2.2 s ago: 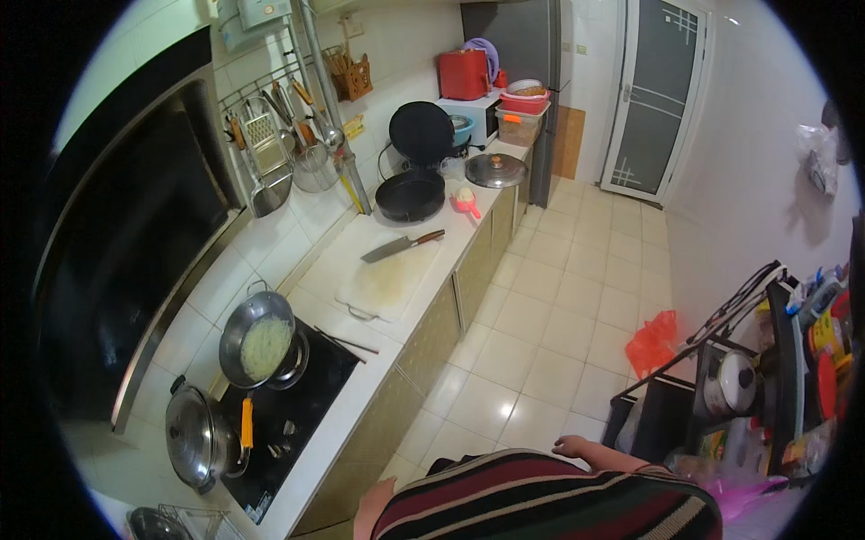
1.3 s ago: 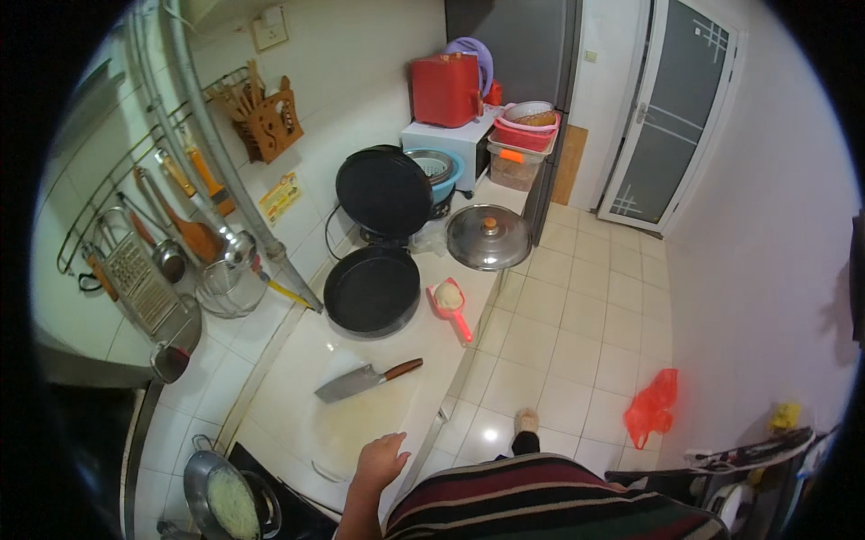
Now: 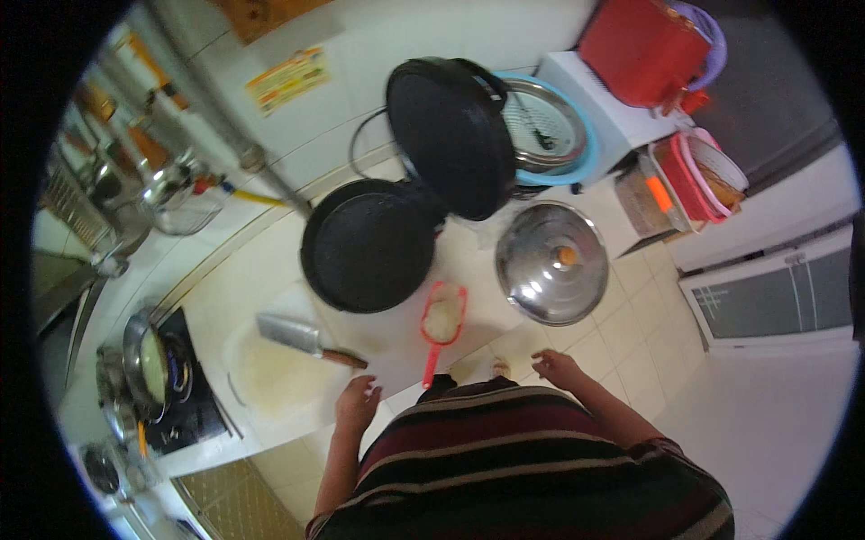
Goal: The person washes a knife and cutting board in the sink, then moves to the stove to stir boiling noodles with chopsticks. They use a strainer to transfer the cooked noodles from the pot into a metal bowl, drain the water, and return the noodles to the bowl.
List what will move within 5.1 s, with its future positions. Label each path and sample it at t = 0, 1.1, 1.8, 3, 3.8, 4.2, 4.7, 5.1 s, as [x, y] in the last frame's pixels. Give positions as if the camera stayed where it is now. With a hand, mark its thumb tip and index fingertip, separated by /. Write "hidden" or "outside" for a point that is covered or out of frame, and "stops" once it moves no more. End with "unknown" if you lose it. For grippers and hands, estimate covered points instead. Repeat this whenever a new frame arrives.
steel pot lid with orange knob: [551, 262] [574, 253] [575, 257] [555, 271] [555, 271] [555, 271] hidden hidden
white cutting board with metal handle: [281, 362] [281, 362] [281, 362] [291, 357] [286, 391] [274, 481] outside outside
cleaver with brown wooden handle: [308, 340] [308, 340] [308, 340] [305, 332] [308, 333] [296, 332] [257, 467] [228, 529]
left hand: [379, 390]/[373, 379] [441, 417]/[429, 408] [451, 434]/[438, 428] [247, 385]/[239, 381] [262, 431]/[257, 412] [300, 529]/[286, 518] outside outside
right hand: [534, 368]/[534, 358] [577, 253]/[576, 237] [582, 247]/[585, 218] [359, 357]/[360, 336] [375, 365]/[380, 347] [363, 361]/[366, 346] [299, 463]/[296, 451] [250, 521]/[245, 513]

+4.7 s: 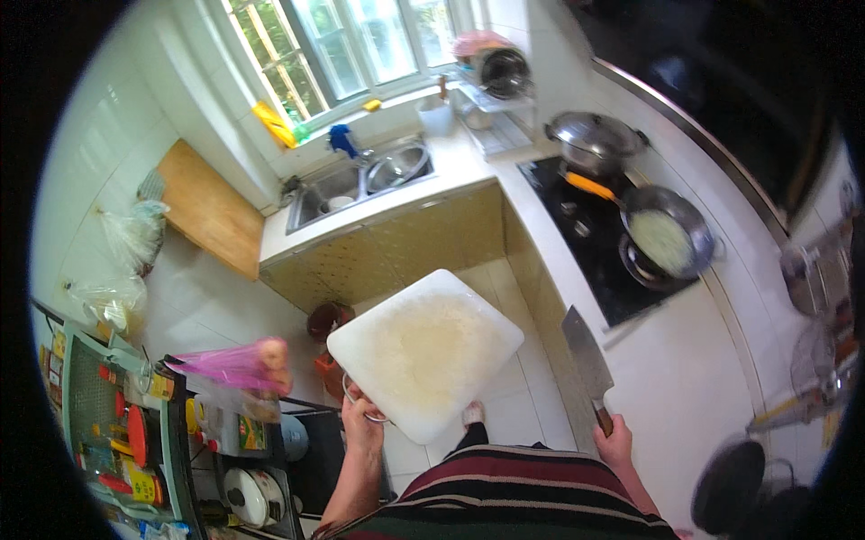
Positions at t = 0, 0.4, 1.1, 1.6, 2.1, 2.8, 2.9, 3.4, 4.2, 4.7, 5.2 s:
white cutting board with metal handle: [426, 354] [330, 291] [291, 236] [303, 196] [314, 191] [281, 201] [267, 200] [252, 208] [248, 242] [253, 218] [252, 219]
cleaver with brown wooden handle: [591, 369] [466, 262] [400, 168] [403, 168] [402, 169] [385, 166] stops
green sponge: hidden [400, 187] [400, 187] [400, 187] [400, 187] [400, 187] [400, 187] [400, 187] [400, 187] [416, 201] [418, 169]
left hand: [370, 406]/[363, 385] [307, 345]/[299, 330] [270, 264]/[262, 263] [279, 213]/[278, 211] [288, 198]/[288, 197] [251, 192]/[249, 191] [239, 188]/[240, 186] [234, 191]/[235, 191] [222, 221]/[214, 212] [269, 207]/[268, 199] [315, 197]/[318, 191]
right hand: [597, 426]/[606, 422] [497, 314]/[506, 308] [420, 187]/[426, 184] [421, 184]/[427, 182] [420, 190]/[425, 181] [389, 160]/[391, 154] [391, 163]/[393, 158] [397, 166]/[398, 161] [417, 177]/[423, 174] [424, 202]/[433, 203] [431, 171]/[434, 171]

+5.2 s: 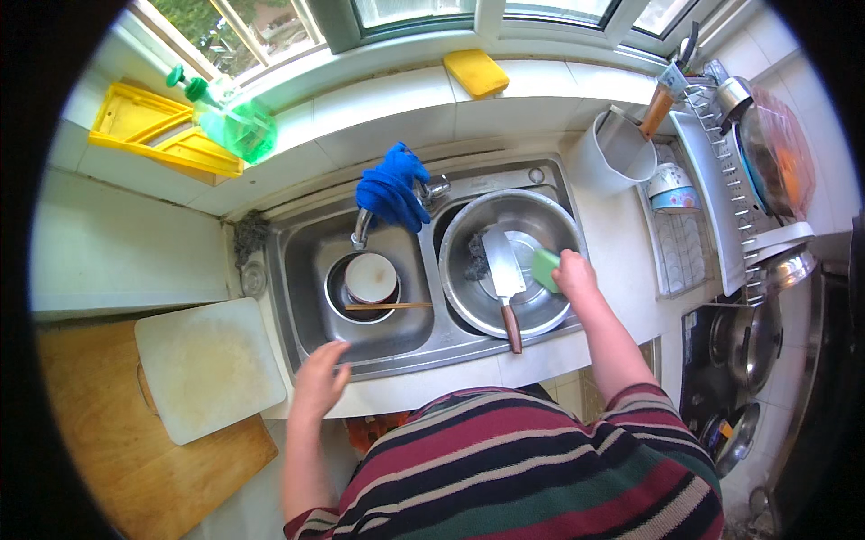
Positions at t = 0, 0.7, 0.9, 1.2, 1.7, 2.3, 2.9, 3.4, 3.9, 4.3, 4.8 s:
cleaver with brown wooden handle: [504, 281] [504, 281] [504, 281] [507, 279] [382, 276] [373, 298] [373, 288] [512, 303] [473, 175] [494, 199] [515, 269]
green sponge: [546, 269] [391, 279] [386, 269] [398, 250] [356, 276] [353, 244] [379, 258] [375, 256] [377, 276] [369, 294] [364, 289]
left hand: [347, 367]/[346, 345] [381, 273]/[376, 261] [374, 261]/[376, 243] [379, 241]/[392, 233] [345, 274]/[343, 258] [357, 263]/[346, 242] [386, 274]/[375, 263] [363, 247]/[364, 247] [376, 269]/[373, 259] [370, 290]/[363, 278] [369, 288]/[368, 277]
right hand: [561, 268]/[564, 265] [445, 192]/[434, 183] [474, 240]/[469, 221] [509, 318]/[520, 290] [428, 278]/[425, 286] [429, 286]/[432, 296] [419, 284]/[422, 273] [511, 315]/[519, 312] [454, 193]/[461, 195] [480, 245]/[482, 240] [528, 303]/[540, 303]

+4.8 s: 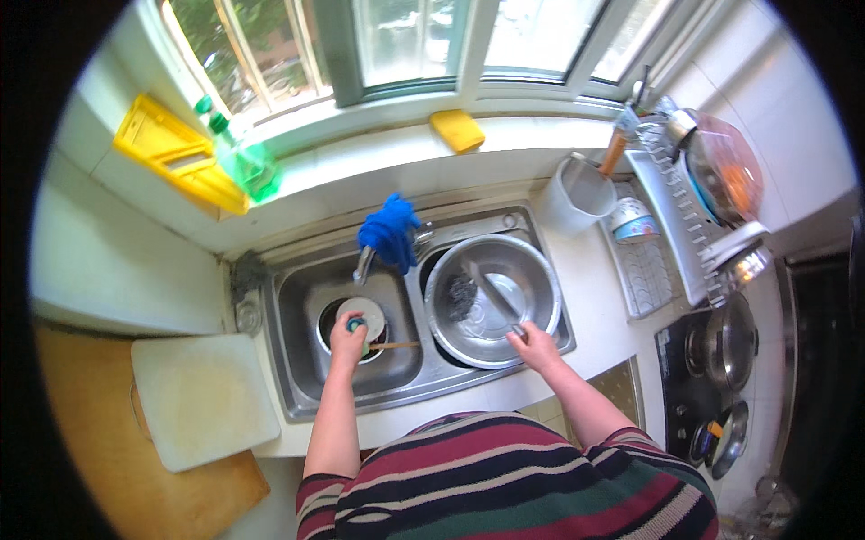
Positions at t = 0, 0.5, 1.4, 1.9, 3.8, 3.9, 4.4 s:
white cutting board with metal handle: [204, 400] [204, 400] [204, 400] [204, 400] [211, 412] [211, 416] [247, 420]
cleaver with brown wooden handle: [497, 301] [591, 214] [604, 196] [616, 199] stops
green sponge: [357, 328] [354, 317] [371, 319] [366, 318] [288, 356] [272, 364] [286, 326]
left hand: [362, 327]/[361, 316] [367, 312]/[353, 311] [365, 320]/[347, 310] [368, 323]/[348, 310] [164, 434]/[157, 419] [165, 441]/[156, 426] [203, 470]/[184, 456]
right hand: [510, 335]/[521, 334] [611, 259]/[622, 252] [621, 195]/[616, 192] [377, 344]/[360, 289] [291, 364]/[289, 345] [276, 377]/[272, 351] [288, 341]/[279, 329]

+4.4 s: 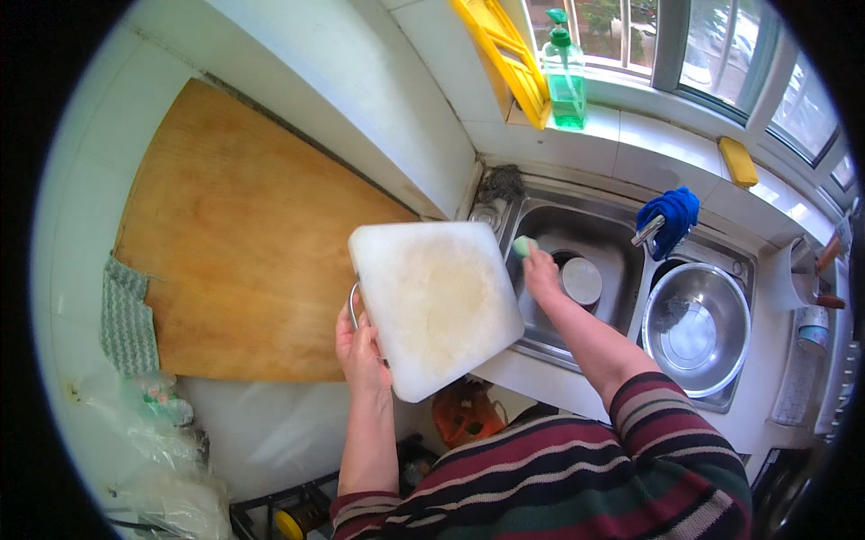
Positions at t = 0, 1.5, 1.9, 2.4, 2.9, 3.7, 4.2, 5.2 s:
white cutting board with metal handle: [435, 305] [473, 266] [487, 274] [487, 304] [451, 304] [689, 425] [695, 464] [727, 375]
green sponge: [523, 247] [519, 326] [483, 301] [475, 250] [650, 324] [669, 342] [680, 353] [680, 353]
left hand: [369, 321]/[356, 298] [403, 298]/[392, 272] [398, 318]/[381, 290] [389, 342]/[376, 308] [348, 343]/[338, 314] [655, 406]/[665, 394] [704, 388]/[699, 388] [735, 280]/[728, 281]
right hand: [518, 261]/[514, 246] [536, 332]/[524, 319] [506, 314]/[494, 293] [486, 281]/[483, 241] [642, 340]/[653, 322] [696, 460]/[686, 441] [673, 516]/[671, 508] [701, 428]/[695, 430]

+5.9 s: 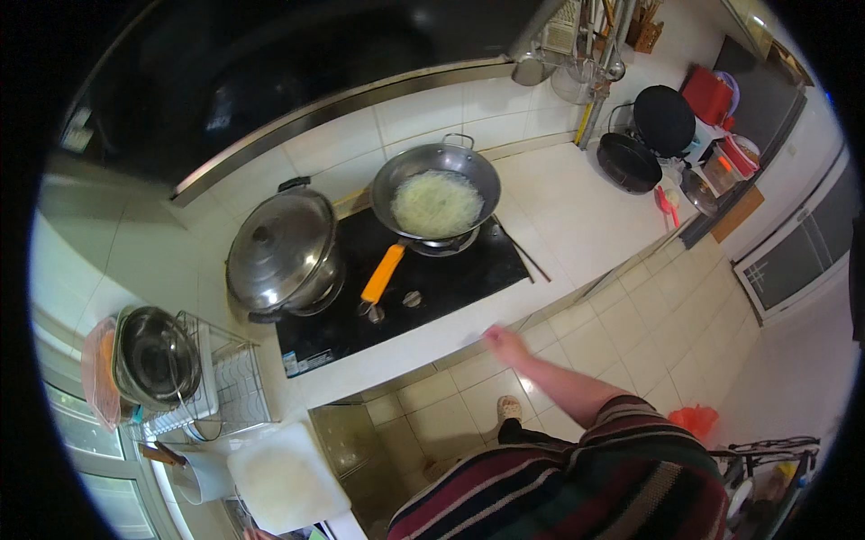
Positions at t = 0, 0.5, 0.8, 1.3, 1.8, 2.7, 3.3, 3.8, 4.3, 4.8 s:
pair of dark chopsticks: [522, 250] [508, 244] [551, 222] [504, 194] [477, 202] [436, 195] [485, 201] [424, 168] [459, 184] [474, 184]
left hand: [258, 532]/[252, 532] [409, 425]/[408, 417] [491, 320]/[492, 312] [503, 203]/[515, 207] [445, 279]/[449, 275] [416, 325]/[418, 321] [412, 333]/[414, 331] [404, 349]/[406, 347] [415, 325]/[410, 326] [407, 301]/[381, 311]
right hand: [479, 343]/[481, 341] [532, 271]/[533, 263] [559, 260]/[559, 263] [546, 226]/[538, 196] [493, 218]/[484, 212] [448, 202]/[440, 199] [502, 205]/[493, 207] [444, 173]/[436, 174] [477, 187]/[469, 188] [479, 171]/[474, 178]

